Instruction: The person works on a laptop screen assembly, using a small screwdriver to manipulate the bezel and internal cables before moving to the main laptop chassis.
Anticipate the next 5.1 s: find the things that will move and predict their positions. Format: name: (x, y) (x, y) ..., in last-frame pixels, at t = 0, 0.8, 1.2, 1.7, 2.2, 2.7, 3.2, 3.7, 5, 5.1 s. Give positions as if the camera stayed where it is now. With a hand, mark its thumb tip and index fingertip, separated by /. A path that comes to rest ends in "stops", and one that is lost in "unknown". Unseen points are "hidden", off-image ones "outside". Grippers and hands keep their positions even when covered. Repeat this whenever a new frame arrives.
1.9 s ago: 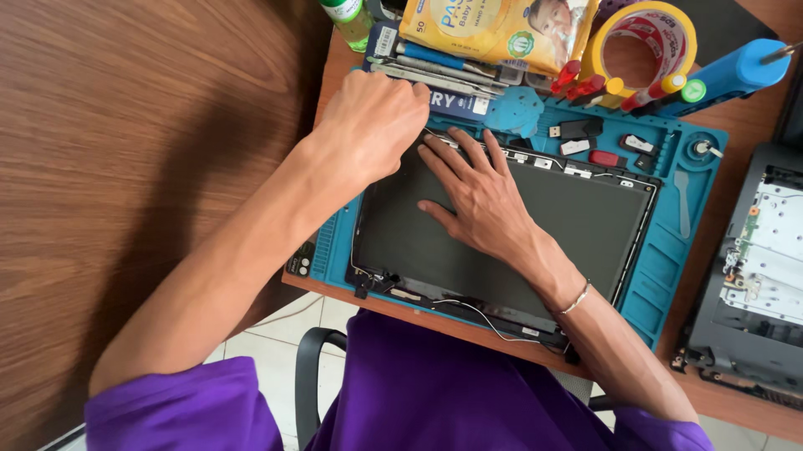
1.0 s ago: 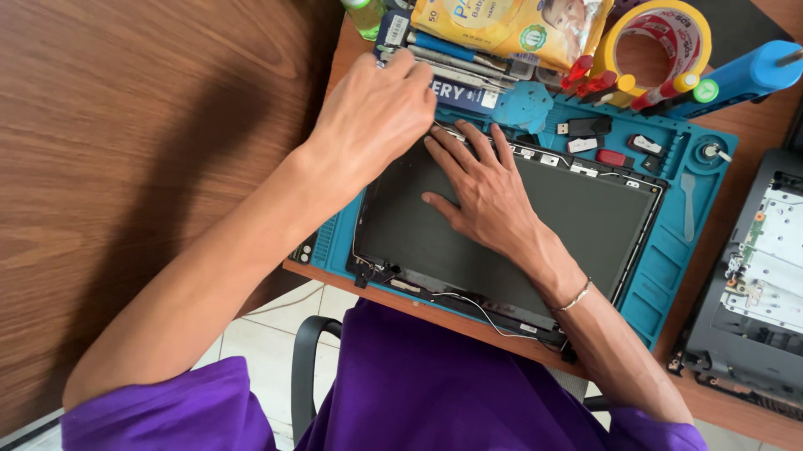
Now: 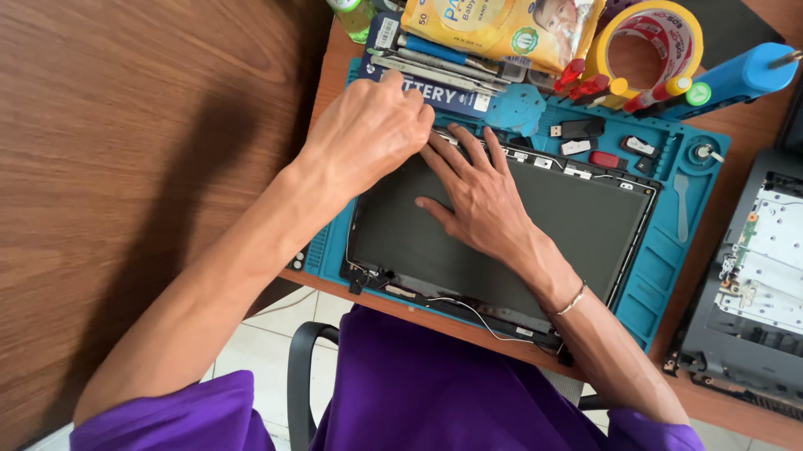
left hand: (401, 123)/(396, 119) (405, 113)/(404, 106) (393, 118)/(389, 119) (402, 124)/(401, 119) (405, 114)/(404, 115) (383, 123)/(389, 125) (389, 117)/(385, 113) (389, 113)/(383, 113) (390, 114)/(390, 110) (396, 112)/(392, 111)

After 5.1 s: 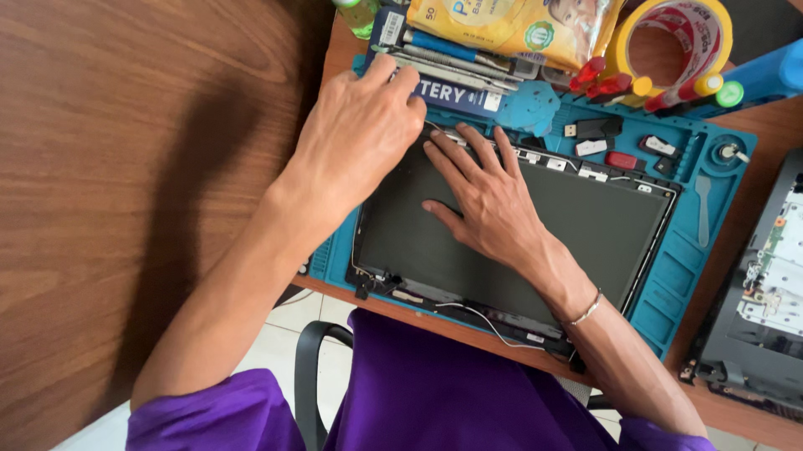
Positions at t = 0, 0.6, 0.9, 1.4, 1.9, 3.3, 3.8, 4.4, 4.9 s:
left hand: (399, 114)/(396, 113) (402, 123)/(399, 124) (393, 119)/(394, 119) (406, 123)/(404, 126) (402, 126)/(403, 119) (401, 111)/(398, 115) (384, 120)/(380, 119) (341, 172)/(334, 170) (336, 184)/(328, 181)
right hand: (427, 208)/(430, 145) (428, 208)/(431, 140) (430, 207)/(430, 141) (429, 206)/(431, 138) (426, 205)/(430, 139) (426, 206)/(431, 143) (426, 206)/(431, 145) (424, 196)/(427, 136) (421, 184)/(419, 133)

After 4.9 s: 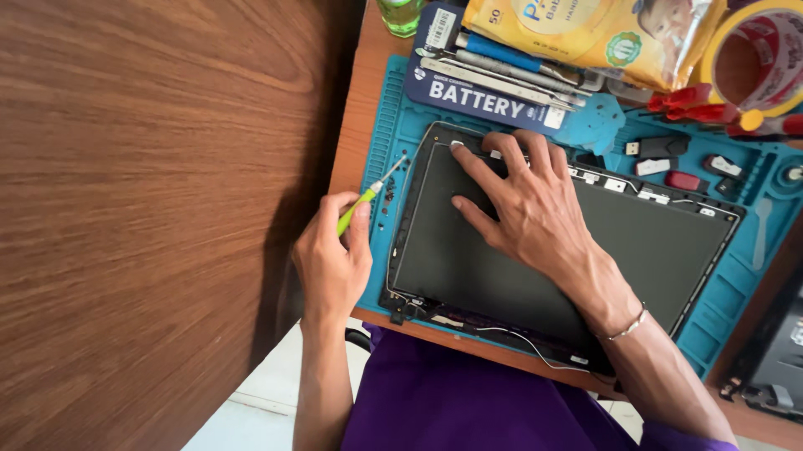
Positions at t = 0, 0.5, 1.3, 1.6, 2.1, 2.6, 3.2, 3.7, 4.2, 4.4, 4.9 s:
small lime-green screwdriver: (369, 194) (367, 202) (354, 226) (354, 229) (352, 232) (412, 298) (387, 325) (384, 339) hidden hidden hidden
left hand: (364, 204)/(354, 199) (365, 212)/(354, 207) (355, 233)/(346, 237) (358, 236)/(345, 238) (353, 243)/(343, 241) (405, 306)/(404, 297) (379, 331)/(374, 325) (376, 346)/(371, 341) (409, 348)/(407, 347) (415, 326)/(409, 322) (402, 325)/(397, 327)
right hand: (459, 202)/(459, 147) (476, 215)/(480, 160) (592, 287)/(625, 236) (659, 310)/(686, 272) (639, 329)/(676, 291) (495, 351)/(495, 309) (446, 361)/(428, 343) (444, 366)/(428, 347) (445, 364)/(424, 349) (448, 364)/(421, 347) (447, 361)/(424, 341)

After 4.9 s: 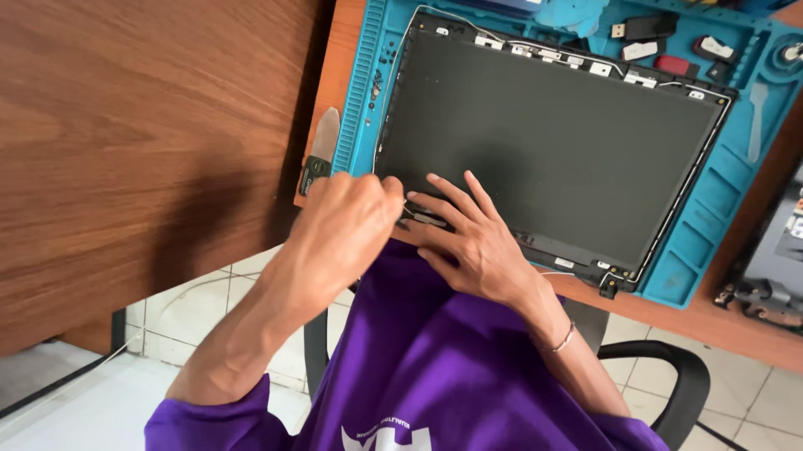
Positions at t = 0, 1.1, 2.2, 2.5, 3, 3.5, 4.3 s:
left hand: (379, 205)/(374, 206) (383, 203)/(384, 201) (384, 206)/(386, 203) (395, 211)/(389, 201) (379, 206)/(378, 204) (370, 192)/(370, 196) (585, 254)/(593, 253)
right hand: (424, 252)/(401, 227) (426, 254)/(406, 223) (428, 252)/(408, 218) (426, 248)/(412, 222) (425, 247)/(413, 219) (438, 245)/(424, 218) (637, 278)/(650, 231)

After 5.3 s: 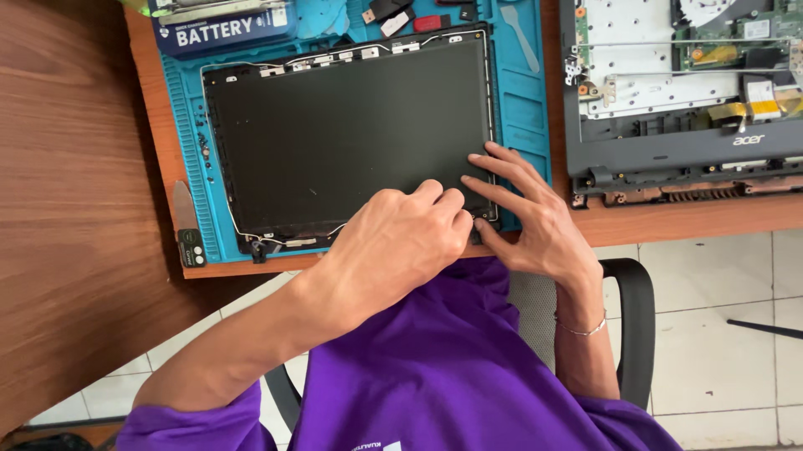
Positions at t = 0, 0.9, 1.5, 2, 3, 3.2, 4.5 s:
left hand: (437, 232)/(431, 231) (463, 240)/(458, 230) (462, 242)/(454, 245) (462, 249)/(452, 252) (466, 233)/(466, 217) (462, 251)/(458, 257) (452, 231)/(453, 220)
right hand: (479, 225)/(462, 182) (489, 232)/(468, 181) (489, 221)/(472, 181) (490, 224)/(472, 182) (489, 229)/(473, 184) (489, 240)/(473, 184) (493, 218)/(475, 185)

